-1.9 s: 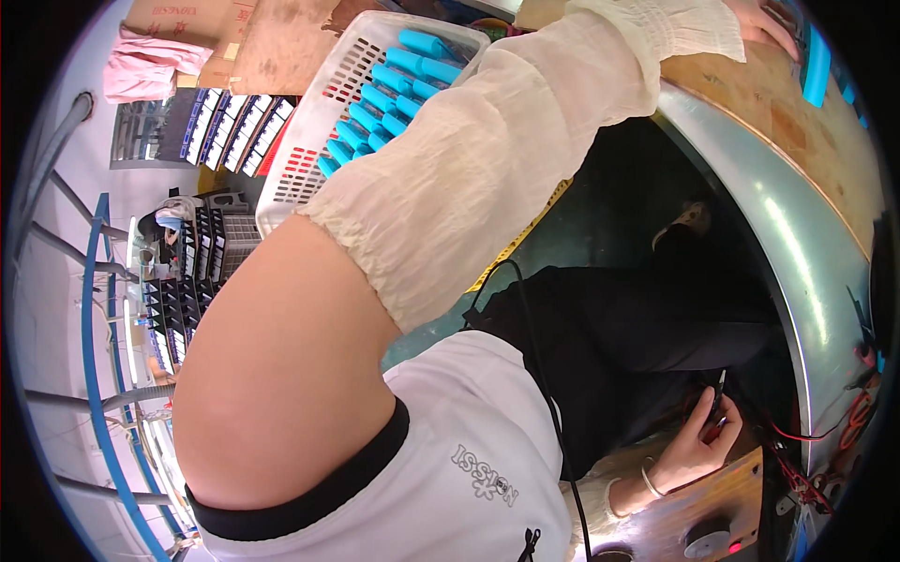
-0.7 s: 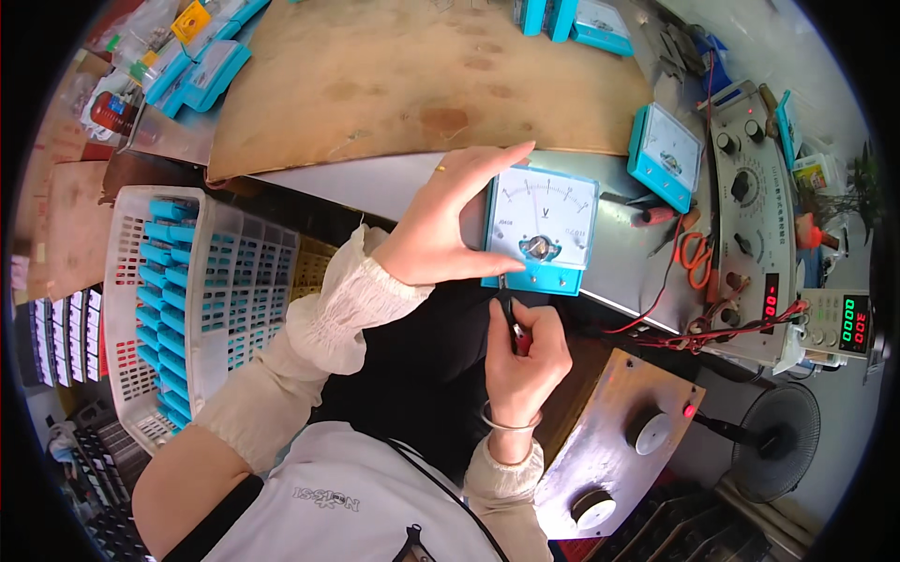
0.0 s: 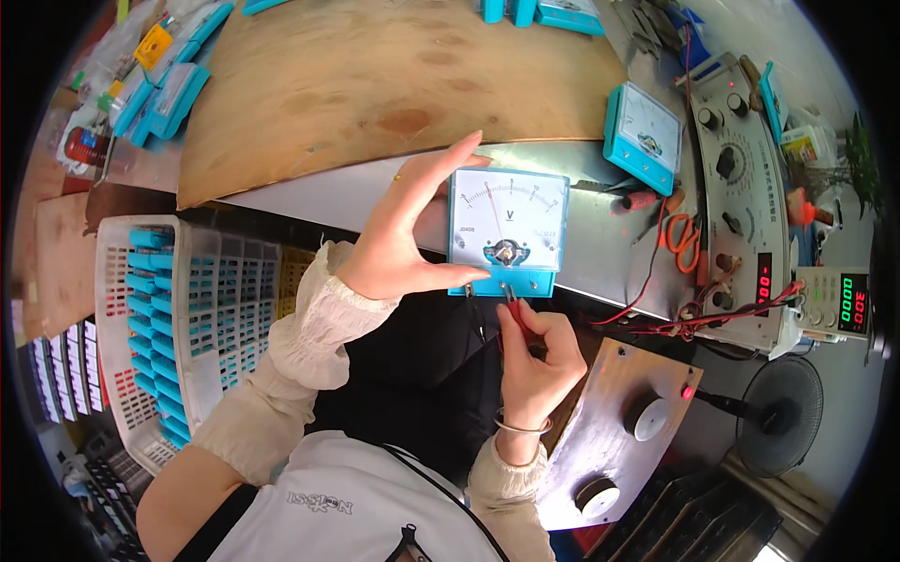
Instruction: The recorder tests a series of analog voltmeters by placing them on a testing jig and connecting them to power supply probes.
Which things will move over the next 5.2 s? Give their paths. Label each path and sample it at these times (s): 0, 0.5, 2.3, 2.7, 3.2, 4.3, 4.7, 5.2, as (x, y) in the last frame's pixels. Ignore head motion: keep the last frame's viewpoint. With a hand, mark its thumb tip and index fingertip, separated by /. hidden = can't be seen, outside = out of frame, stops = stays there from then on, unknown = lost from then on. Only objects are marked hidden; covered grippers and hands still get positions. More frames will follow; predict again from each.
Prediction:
blue analog voltmeter: (508, 232) (506, 235) hidden (336, 218) (336, 217) (635, 426) (634, 428) (452, 309)
red alligator clip lead: (517, 315) (510, 320) hidden (347, 292) (349, 287) hidden hidden (450, 375)
black alligator clip lead: (474, 312) (468, 312) hidden (320, 293) (320, 289) hidden hidden hidden
right hand: (513, 327)/(531, 329) (492, 315)/(509, 314) (224, 501)/(216, 493) (337, 417)/(321, 390) (339, 288)/(411, 232) (598, 415)/(626, 455) (627, 383)/(653, 423) (466, 380)/(568, 374)

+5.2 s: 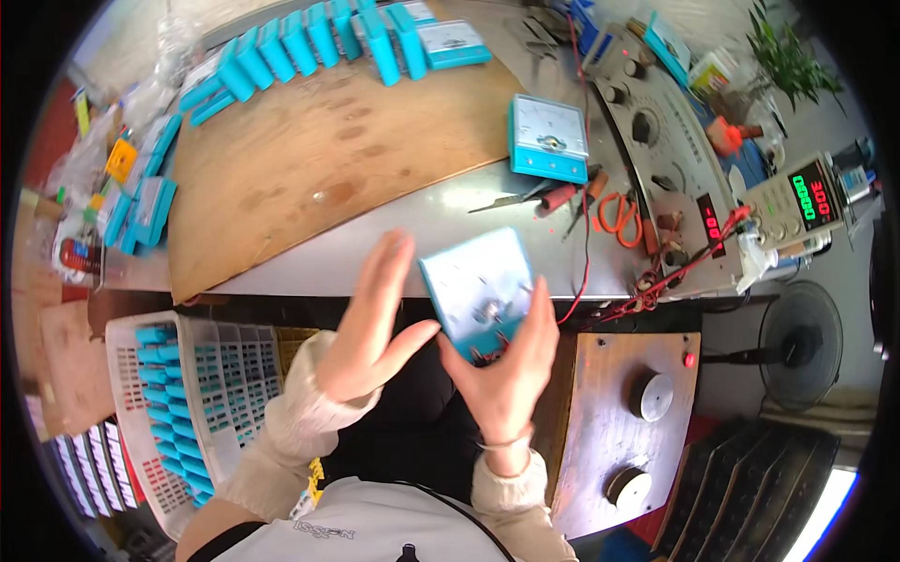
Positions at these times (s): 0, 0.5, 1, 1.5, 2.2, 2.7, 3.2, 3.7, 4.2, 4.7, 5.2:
blue analog voltmeter: (481, 292) (467, 277) (462, 274) (539, 270) (571, 294) (547, 241) (537, 235) (540, 232) (532, 222) (628, 377) (687, 419)
red alligator clip lead: (492, 357) (474, 349) (467, 344) hidden hidden hidden hidden (546, 283) (589, 366) (613, 420) hidden
black alligator clip lead: hidden (440, 345) (435, 342) hidden hidden hidden hidden (518, 283) hidden hidden hidden
left hand: (369, 351)/(341, 273) (445, 317)/(427, 216) (438, 308)/(434, 203) (498, 304)/(501, 217) unknown
right hand: (509, 359)/(603, 325) (457, 344)/(523, 283) unknown

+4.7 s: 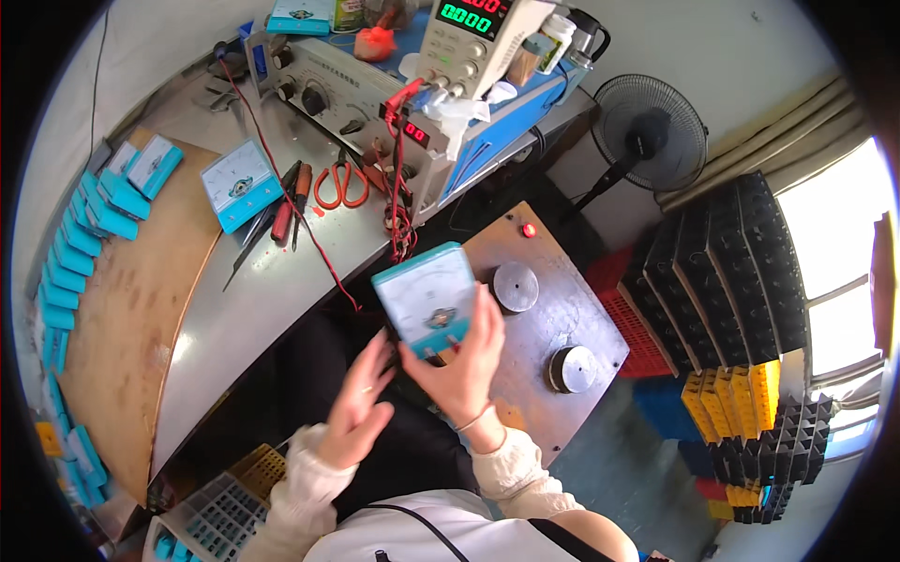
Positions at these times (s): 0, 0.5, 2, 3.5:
blue analog voltmeter: (429, 299) (546, 270) (554, 297) (333, 332)
left hand: (328, 434)/(313, 389) (513, 303)/(476, 232) (515, 281)/(528, 218) (351, 385)/(296, 319)
right hand: (459, 320)/(535, 281) (495, 358)/(550, 317) (505, 337)/(516, 314) (331, 395)/(393, 310)

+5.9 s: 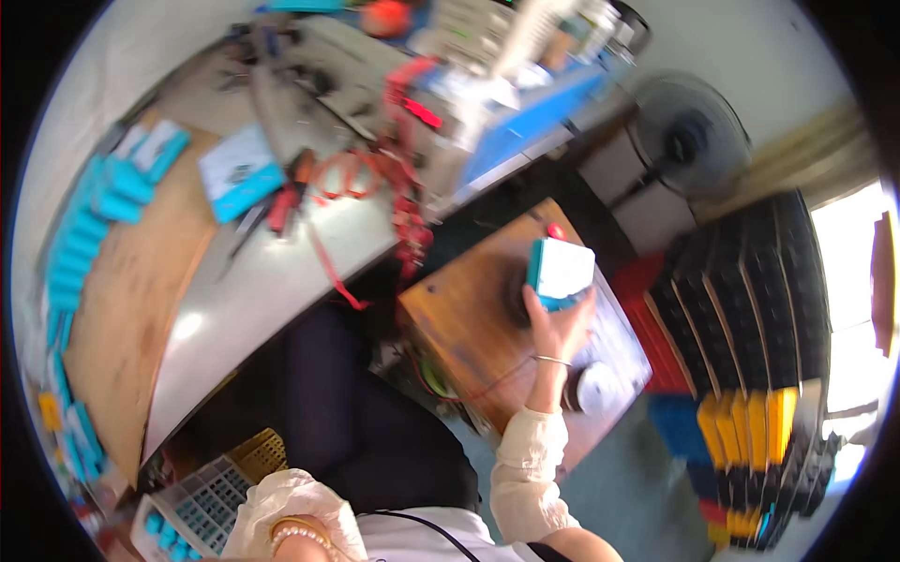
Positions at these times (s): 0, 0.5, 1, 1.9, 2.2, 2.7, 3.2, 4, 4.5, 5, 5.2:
blue analog voltmeter: (561, 273) (561, 274) (261, 330) (248, 335) (238, 334) (233, 330) outside outside outside outside hidden
red alligator clip lead: hidden hidden (293, 388) (317, 379) (306, 377) (335, 358) (298, 413) (331, 392) (327, 392) (329, 377) (335, 383)
right hand: (514, 290)/(589, 282) (524, 260)/(585, 249) (290, 399)/(316, 307) (325, 401)/(340, 349) (293, 378)/(300, 352) (304, 356)/(308, 349) (280, 427)/(281, 418) (317, 400)/(323, 389) (311, 397)/(316, 385) (304, 373)/(310, 361) (328, 372)/(337, 367)

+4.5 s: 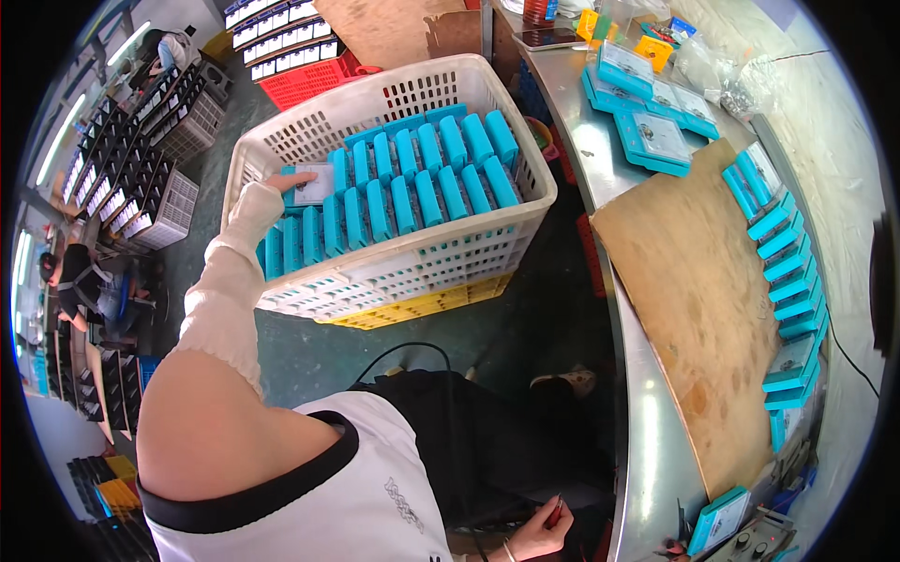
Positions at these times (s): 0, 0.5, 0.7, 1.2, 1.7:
red alligator clip lead: (553, 516) (559, 513) (546, 500) (559, 489) (548, 504)
left hand: (304, 195)/(308, 186) (332, 177)/(316, 160) (325, 164)/(303, 143) (774, 313)/(795, 300) (769, 349)/(798, 315)
right hand: (556, 499)/(561, 503) (575, 493)/(579, 499) (559, 501)/(557, 509) (570, 475)/(580, 482) (552, 492)/(560, 497)

